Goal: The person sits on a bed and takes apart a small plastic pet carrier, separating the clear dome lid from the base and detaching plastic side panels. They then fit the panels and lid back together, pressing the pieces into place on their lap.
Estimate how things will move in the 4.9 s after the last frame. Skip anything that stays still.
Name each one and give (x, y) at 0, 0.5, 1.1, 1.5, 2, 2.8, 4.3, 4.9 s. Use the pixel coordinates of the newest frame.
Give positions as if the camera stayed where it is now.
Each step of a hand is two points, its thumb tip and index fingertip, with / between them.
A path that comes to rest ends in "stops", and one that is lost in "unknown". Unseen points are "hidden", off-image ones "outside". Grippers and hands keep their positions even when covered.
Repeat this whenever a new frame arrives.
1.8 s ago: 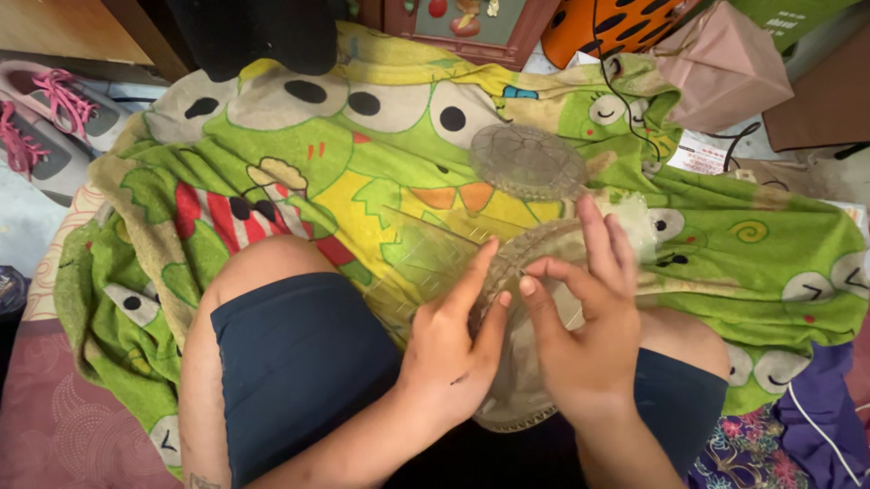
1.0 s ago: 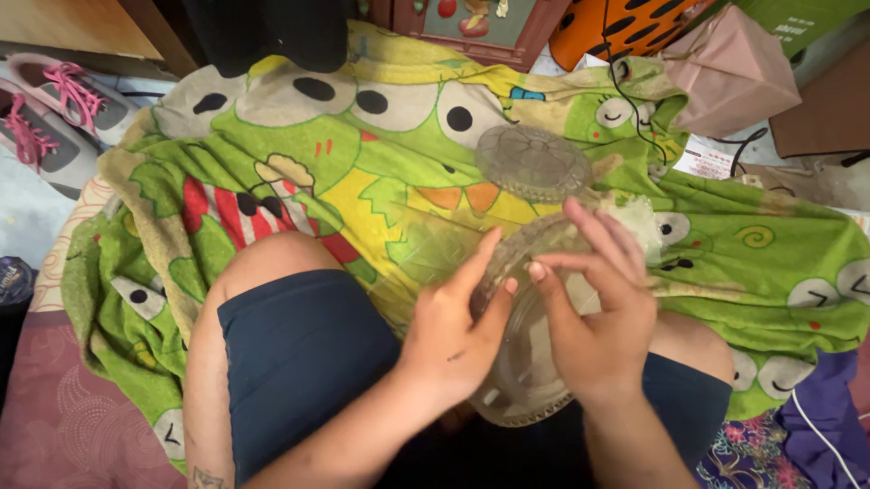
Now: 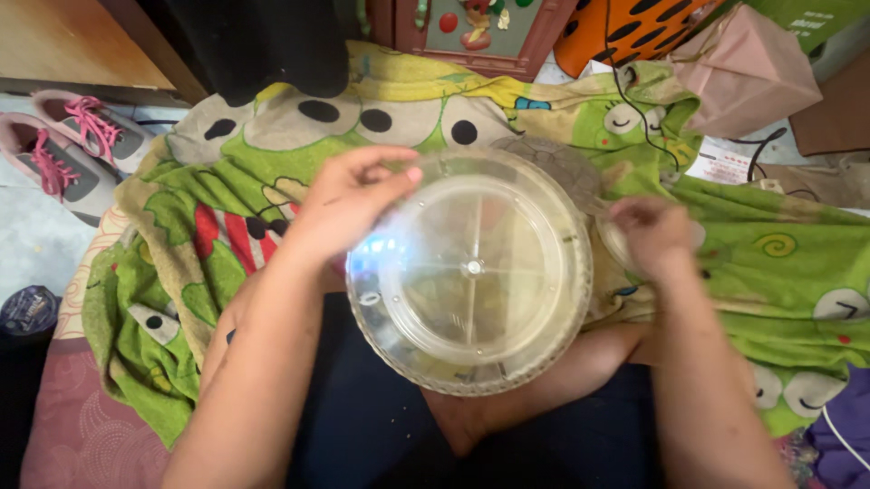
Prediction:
large round clear plastic base: (470, 269) (464, 219) (549, 195) (537, 201) (502, 267) (559, 366) (536, 261) (450, 228)
left hand: (416, 179)/(416, 157) (371, 114)/(403, 125) (450, 306)/(428, 251) (448, 247)/(415, 184) (461, 322)/(431, 235) (514, 383)/(474, 284) (424, 251)/(416, 203) (340, 221)/(356, 192)
right hand: (618, 211)/(610, 209) (514, 218)/(518, 169) (571, 190)/(593, 138) (602, 250)/(628, 214) (464, 269)/(481, 222) (522, 294)/(521, 294) (634, 214)/(632, 211) (506, 270)/(493, 254)

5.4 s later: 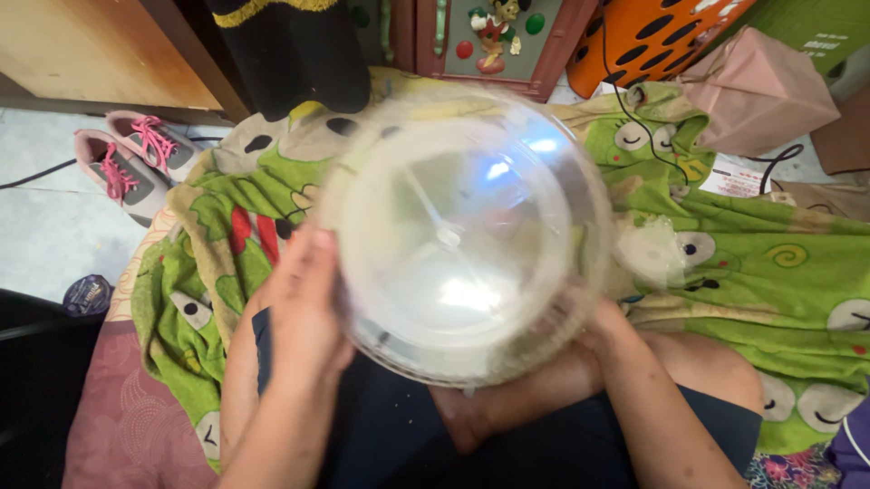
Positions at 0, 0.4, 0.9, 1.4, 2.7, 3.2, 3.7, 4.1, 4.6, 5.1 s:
large round clear plastic base: (459, 238) (258, 108) (362, 165) (381, 157) stops
clear slotted plastic panel: hidden (464, 256) (464, 256) (464, 256) (345, 126) (441, 256) (475, 250) (476, 256) stops
clear slotted plastic panel: hidden (497, 262) (499, 271) (499, 271) (514, 223) (492, 253) (495, 250) (495, 257) stops
left hand: (323, 236)/(341, 201) (204, 178)/(185, 175) (377, 219)/(385, 208) (375, 251)/(392, 213) (256, 162)/(212, 125) (415, 208)/(402, 182) (450, 212)/(435, 199) (439, 238)/(422, 207) (438, 241)/(419, 216) (417, 229)/(413, 217)
right hand: (539, 283)/(527, 271) (544, 271)/(542, 263) (541, 295)/(539, 275) (565, 344)/(559, 274) (575, 202)/(582, 183) (516, 229)/(511, 211) (536, 225)/(536, 215) (539, 242)/(545, 223) stops

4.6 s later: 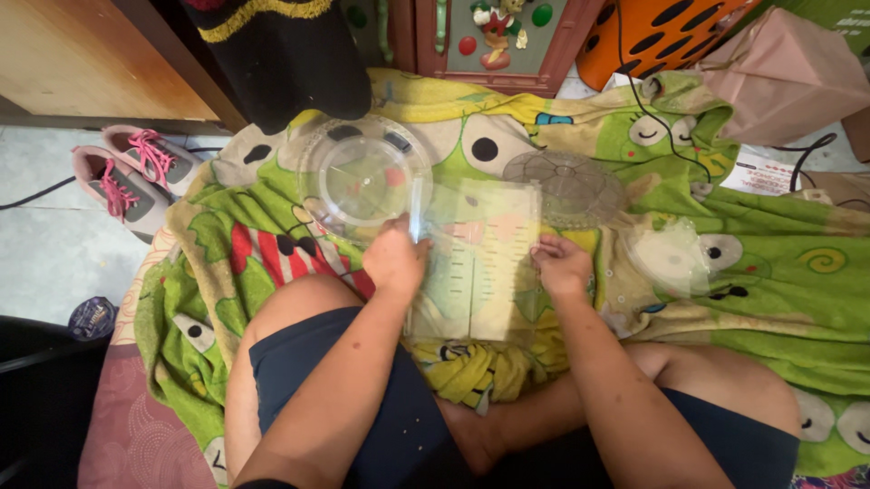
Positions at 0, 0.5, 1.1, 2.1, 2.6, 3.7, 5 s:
large round clear plastic base: (364, 178) (364, 178) (364, 178) (376, 188) (375, 188) (467, 250) (480, 258)
clear slotted plastic panel: (466, 259) (466, 261) (472, 262) (478, 267) (514, 242) (749, 195) (399, 194)
clear slotted plastic panel: (484, 259) (482, 261) (487, 262) (492, 266) (525, 245) (756, 204) (570, 200)
left hand: (428, 245)/(408, 220) (406, 233)/(403, 221) (315, 213)/(290, 216) (346, 219)/(340, 218) (360, 231)/(344, 216) (422, 264)/(426, 243) (318, 194)/(341, 182)
right hand: (529, 240)/(535, 230) (528, 237)/(534, 229) (566, 227)/(565, 218) (527, 240)/(536, 243) (570, 224)/(573, 226) (857, 254)/(848, 227) (657, 215)/(664, 209)

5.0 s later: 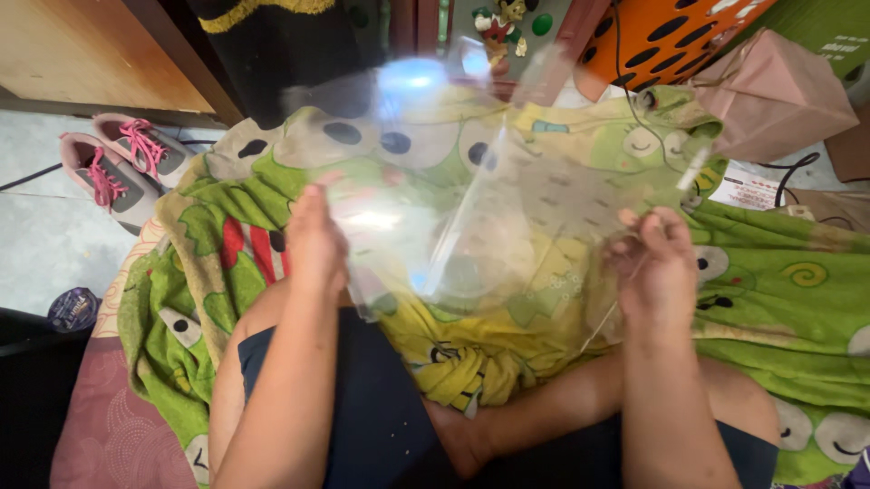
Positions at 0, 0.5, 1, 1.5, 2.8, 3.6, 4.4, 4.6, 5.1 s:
clear slotted plastic panel: (394, 190) (275, 159) (292, 163) (305, 158) (379, 179) (294, 180) (287, 202) (287, 198) (294, 209)
clear slotted plastic panel: (564, 204) (600, 226) (557, 221) (545, 233) (660, 215) (523, 236) (542, 257) (538, 262) (533, 261)
left hand: (312, 186)/(337, 175) (237, 207)/(246, 186) (254, 205)/(264, 187) (263, 204)/(274, 185) (300, 205)/(321, 193) (244, 219)/(257, 204) (249, 231)/(253, 218) (251, 230)/(256, 214) (259, 231)/(265, 215)
right hand: (649, 222)/(656, 217) (604, 256)/(649, 194) (554, 287)/(598, 225) (539, 306)/(582, 255) (710, 251)/(772, 232) (584, 265)/(590, 250) (502, 323)/(498, 323) (498, 326)/(505, 330) (506, 330)/(512, 336)

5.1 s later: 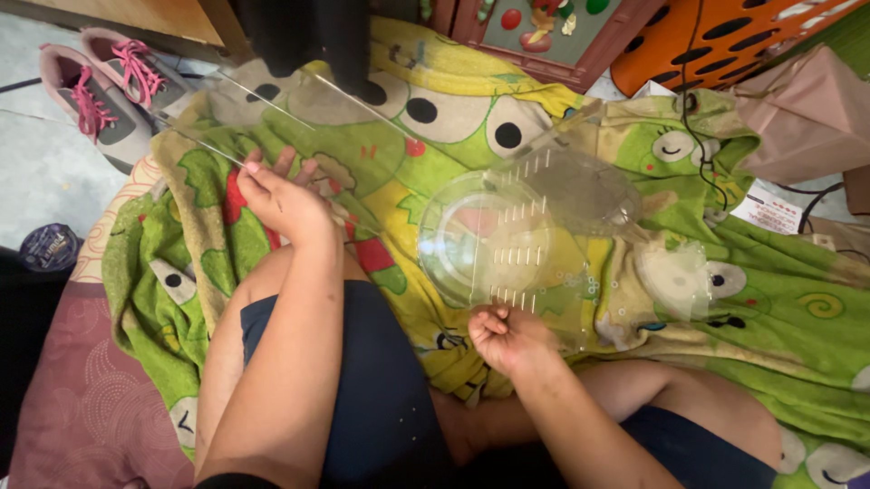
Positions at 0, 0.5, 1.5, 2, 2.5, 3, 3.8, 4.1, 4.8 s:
clear slotted plastic panel: (292, 149) (294, 148) (270, 157) (380, 93) (273, 15) (245, 13) (406, 117) (456, 148) (500, 220)
clear slotted plastic panel: (537, 238) (540, 241) (541, 230) (515, 219) (480, 200) (462, 179) (456, 186) (457, 186) (508, 201)
left hand: (253, 167)/(261, 151) (255, 167)/(265, 151) (147, 182)/(150, 153) (229, 100)/(214, 80) (265, 111)/(289, 91) (256, 141)/(298, 115) (313, 172)/(365, 177) (371, 184)/(382, 189) (408, 186)/(409, 196)
right hand: (498, 304)/(504, 310) (495, 306)/(501, 310) (503, 301)/(503, 303) (484, 291)/(483, 293) (461, 275)/(463, 276) (447, 264)/(447, 264) (447, 259)/(443, 265) (451, 266)/(444, 267) (555, 220)/(560, 214)

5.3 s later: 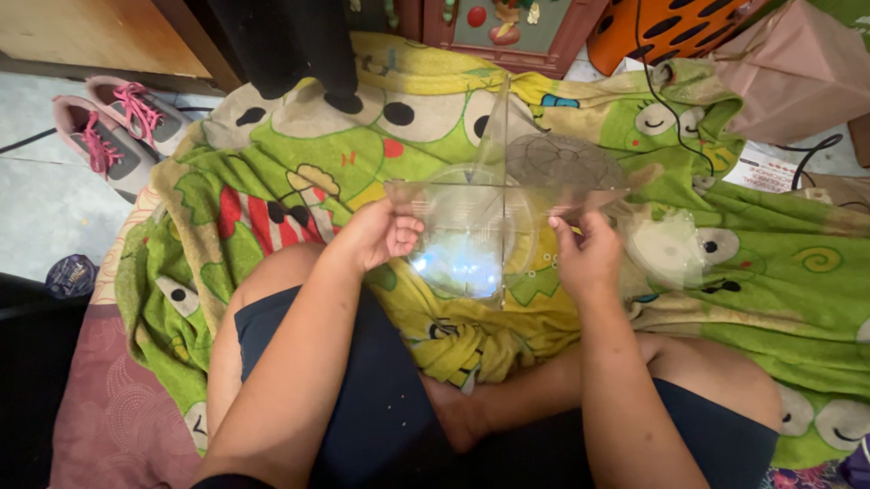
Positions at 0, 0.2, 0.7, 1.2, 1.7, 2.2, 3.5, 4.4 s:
large round clear plastic base: (469, 232) (469, 232) (469, 232) (469, 232) (480, 240) (500, 212) (485, 215) (477, 208)
clear slotted plastic panel: (500, 224) (502, 227) (502, 232) (501, 236) (508, 218) (412, 188) (457, 243) (466, 237)
clear slotted plastic panel: (502, 194) (502, 194) (502, 194) (502, 194) (489, 175) (423, 174) (477, 242) (476, 245)
left hand: (403, 197)/(420, 212) (406, 195)/(425, 212) (407, 200)/(429, 212) (391, 201)/(392, 216) (517, 241)/(493, 164) (323, 203)/(317, 142) (455, 300)/(471, 291) (451, 285)/(421, 257)
right hand: (555, 220)/(561, 218) (558, 221)/(561, 215) (554, 227)/(559, 220) (562, 229)/(545, 241) (513, 256)/(515, 266) (524, 228)/(541, 208) (456, 347)/(452, 322) (533, 255)/(532, 249)

